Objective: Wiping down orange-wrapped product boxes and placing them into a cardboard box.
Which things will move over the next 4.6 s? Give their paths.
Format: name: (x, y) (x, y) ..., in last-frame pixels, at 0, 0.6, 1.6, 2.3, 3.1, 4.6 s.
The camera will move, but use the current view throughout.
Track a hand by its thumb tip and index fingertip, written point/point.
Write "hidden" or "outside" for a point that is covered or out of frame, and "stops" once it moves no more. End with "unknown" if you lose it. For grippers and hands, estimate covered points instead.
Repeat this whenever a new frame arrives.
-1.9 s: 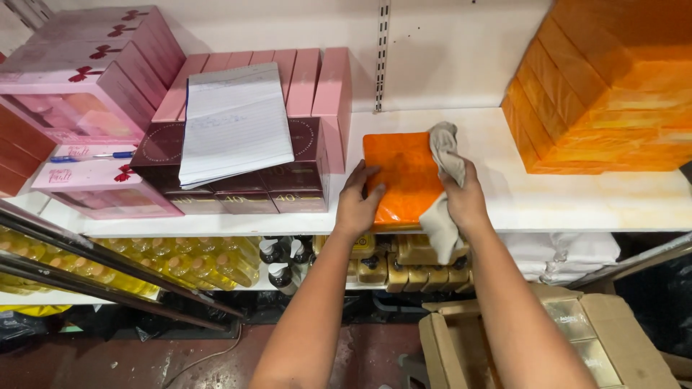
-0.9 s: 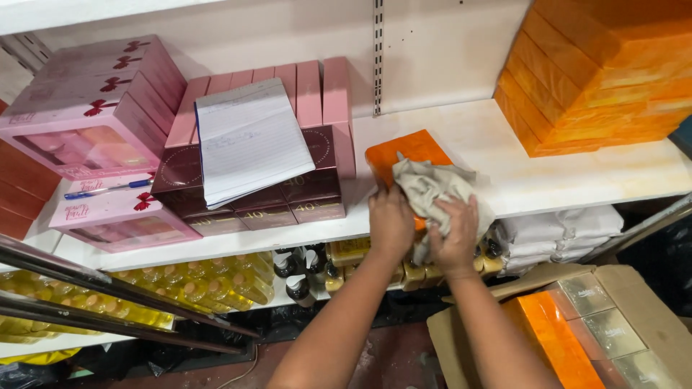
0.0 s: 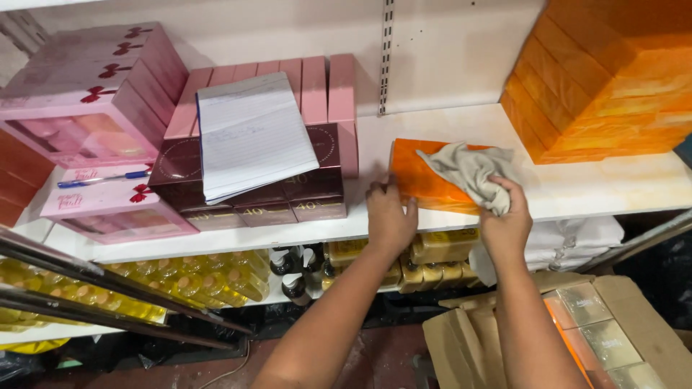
orange wrapped product box: (441, 175) (466, 179) (466, 184) (463, 195) (457, 186) (432, 191)
light grey cloth: (476, 178) (436, 182) (520, 181) (519, 189) (535, 179) (488, 172)
left hand: (412, 199)/(390, 174) (398, 203)/(402, 190) (449, 233)/(418, 169) (426, 241)/(425, 210) (418, 160)/(409, 166) (396, 177)/(390, 175)
right hand: (476, 208)/(483, 179) (432, 212)/(433, 190) (521, 191)/(539, 173) (518, 201)/(547, 182) (557, 190)/(569, 170) (488, 199)/(481, 174)

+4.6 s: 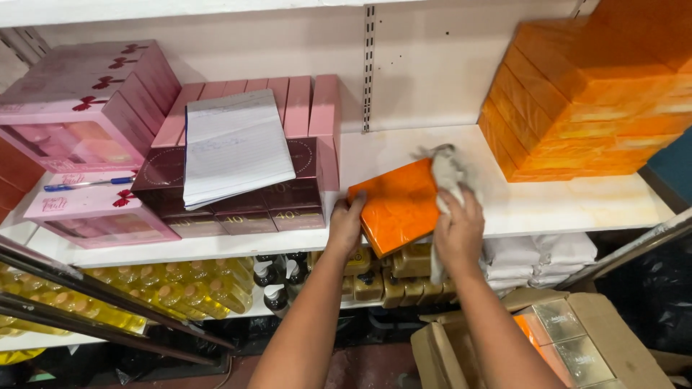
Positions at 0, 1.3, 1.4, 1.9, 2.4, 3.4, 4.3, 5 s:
orange wrapped product box: (398, 206) (409, 167) (415, 169) (418, 189) (465, 211) outside outside outside
light grey cloth: (450, 189) (478, 197) stops
left hand: (362, 192)/(360, 191) (362, 187)/(354, 182) (361, 188)/(352, 178) (380, 233)/(363, 193) (423, 266)/(393, 213) outside outside outside/(671, 73)
right hand: (448, 215)/(441, 191) (449, 210)/(461, 185) (426, 225)/(452, 191) (470, 244)/(477, 213) (541, 266)/(538, 232) outside outside outside

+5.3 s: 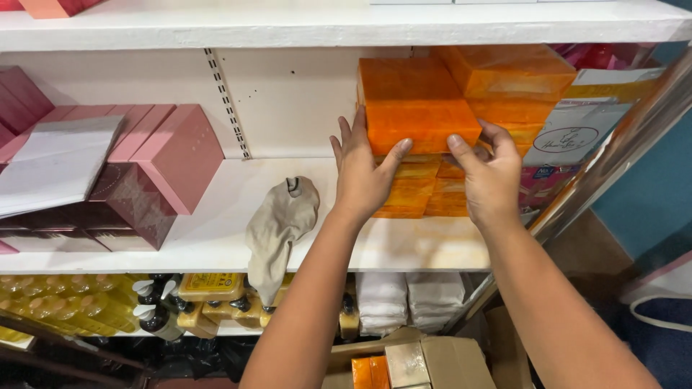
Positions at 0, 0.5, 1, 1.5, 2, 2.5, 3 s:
orange wrapped product box: (416, 106) (412, 94) (420, 91) (420, 91) (420, 91) (420, 91) hidden
left hand: (410, 142)/(358, 108) (403, 129)/(359, 96) (402, 136)/(350, 100) (417, 179)/(394, 132) (418, 186)/(397, 130) (407, 190)/(392, 141) (408, 269)/(390, 225)
right hand: (455, 138)/(470, 119) (444, 132)/(462, 113) (440, 147)/(478, 102) (415, 182)/(430, 133) (417, 189)/(431, 130) (418, 203)/(432, 156) (412, 282)/(423, 233)

